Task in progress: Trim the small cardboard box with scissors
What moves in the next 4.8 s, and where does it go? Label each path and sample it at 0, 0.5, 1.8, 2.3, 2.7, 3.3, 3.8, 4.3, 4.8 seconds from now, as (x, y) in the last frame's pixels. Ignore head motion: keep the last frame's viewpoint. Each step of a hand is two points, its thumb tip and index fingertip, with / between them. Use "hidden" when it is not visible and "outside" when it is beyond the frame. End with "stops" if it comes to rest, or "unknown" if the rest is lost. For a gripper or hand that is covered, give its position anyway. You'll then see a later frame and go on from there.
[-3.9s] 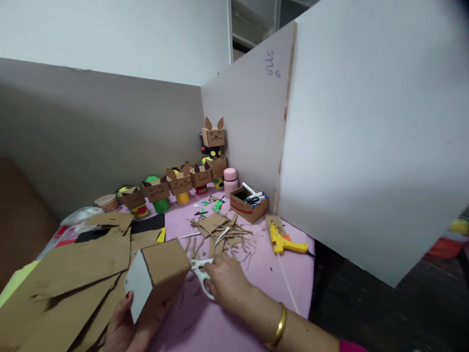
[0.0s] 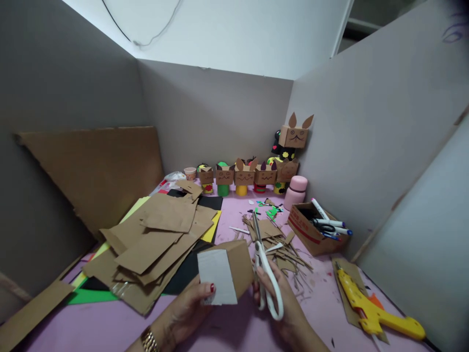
small cardboard box: (226, 273) (207, 258) (203, 259) (202, 265) (218, 275) (248, 269) (249, 265) (237, 259) (239, 262)
white-handled scissors: (262, 258) (253, 266) (252, 268) (251, 268) (266, 256) (275, 255) (277, 253) (273, 257) (273, 255)
left hand: (216, 286)/(229, 259) (201, 273)/(212, 246) (197, 275)/(201, 235) (189, 283)/(197, 236) (203, 296)/(215, 240) (242, 273)/(217, 220) (244, 285)/(235, 249) (228, 285)/(212, 259) (226, 280)/(221, 270)
right hand: (254, 268)/(253, 264) (247, 283)/(250, 260) (253, 285)/(250, 262) (253, 287)/(250, 262) (256, 270)/(259, 245) (264, 274)/(270, 239) (267, 264)/(265, 242) (264, 269)/(263, 241) (260, 277)/(261, 242)

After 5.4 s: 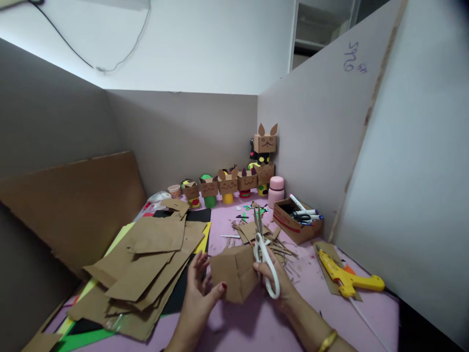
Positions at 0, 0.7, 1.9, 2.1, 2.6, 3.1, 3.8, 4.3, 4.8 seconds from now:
small cardboard box: (234, 273) (198, 272) (200, 274) (200, 274) (200, 274) (203, 276) (208, 279) (193, 266) (202, 269)
white-handled scissors: (262, 248) (242, 269) (241, 269) (242, 269) (242, 268) (243, 267) (245, 267) (245, 261) (243, 270)
left hand: (219, 280)/(202, 254) (192, 278)/(199, 260) (196, 282)/(201, 261) (196, 283)/(203, 263) (195, 282)/(201, 265) (197, 284)/(205, 276) (201, 289)/(210, 269) (179, 264)/(199, 259) (197, 277)/(200, 259)
right hand: (253, 265)/(252, 243) (242, 290)/(239, 264) (244, 289)/(236, 270) (244, 290)/(236, 274) (245, 289)/(236, 275) (245, 287)/(236, 270) (248, 287)/(238, 269) (240, 276)/(237, 269) (236, 288)/(237, 266)

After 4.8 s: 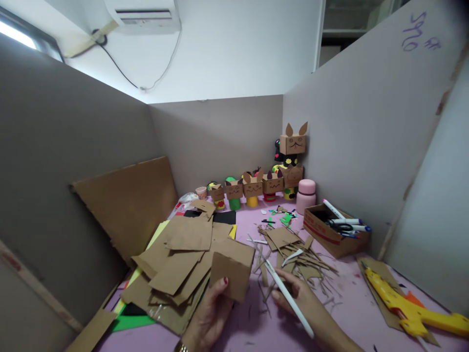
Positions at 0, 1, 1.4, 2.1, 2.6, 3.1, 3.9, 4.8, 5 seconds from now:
small cardboard box: (232, 270) (257, 288) (258, 288) (240, 273) (266, 283) (258, 298) (214, 278) (209, 286) (207, 288)
white-handled scissors: (275, 277) (280, 270) (279, 270) (281, 272) (292, 257) (280, 264) (279, 275) (283, 274) (279, 279)
left hand: (228, 278)/(230, 260) (255, 315)/(243, 266) (255, 314)/(243, 265) (233, 275)/(235, 263) (252, 294)/(257, 268) (241, 293)/(242, 263) (205, 279)/(202, 266) unknown
right hand: (268, 296)/(266, 272) (276, 286)/(270, 264) (276, 285)/(268, 264) (274, 285)/(273, 260) (286, 284)/(282, 247) (283, 285)/(273, 260) (277, 273)/(273, 287) (280, 279)/(271, 286) (276, 286)/(273, 296)

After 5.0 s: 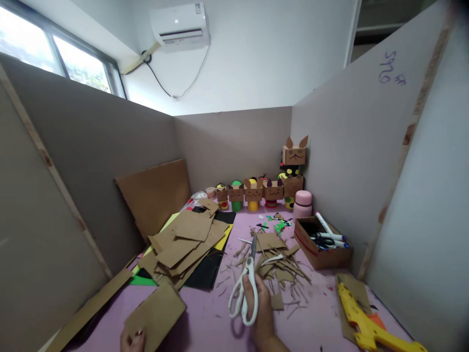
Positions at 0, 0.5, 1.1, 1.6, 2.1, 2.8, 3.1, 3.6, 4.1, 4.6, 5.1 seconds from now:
small cardboard box: (194, 268) (190, 271) (209, 260) (203, 261) (204, 262) (205, 263) (205, 263) (206, 262) (206, 263) stops
white-handled scissors: (248, 273) (255, 273) (247, 260) (242, 273) stops
right hand: (242, 277)/(242, 285) (246, 276)/(248, 275) (230, 269)/(243, 251) (238, 290)/(241, 267) (239, 291)/(241, 268) (239, 288)/(239, 267) (237, 292)/(237, 267) (238, 289)/(236, 268) (238, 289)/(239, 269) (236, 291)/(236, 268) (239, 290)/(239, 264)

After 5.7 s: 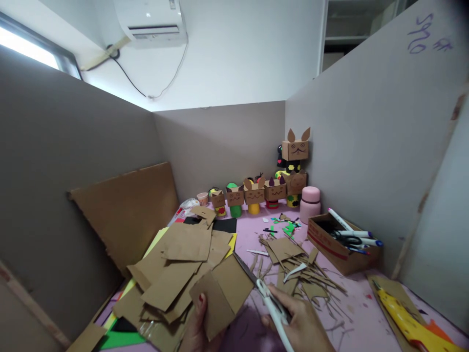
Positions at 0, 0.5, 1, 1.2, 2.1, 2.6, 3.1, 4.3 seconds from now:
small cardboard box: (221, 295) (220, 294) (221, 294) (220, 294) (218, 291) (220, 293) (222, 293) (250, 318)
white-handled scissors: (265, 292) (263, 293) (263, 294) (262, 294) (267, 291) (262, 299) (262, 299) (277, 293)
left hand: (210, 292)/(203, 279) (209, 289)/(203, 276) (210, 290)/(205, 277) (210, 290)/(203, 277) (210, 287)/(206, 276) (211, 288)/(206, 276) (214, 289)/(207, 275) (243, 320)/(237, 279)
right hand: (268, 322)/(259, 291) (266, 326)/(257, 289) (264, 326)/(255, 294) (260, 326)/(252, 295) (259, 317)/(252, 292) (256, 329)/(251, 300) (261, 331)/(252, 299) (270, 332)/(267, 273)

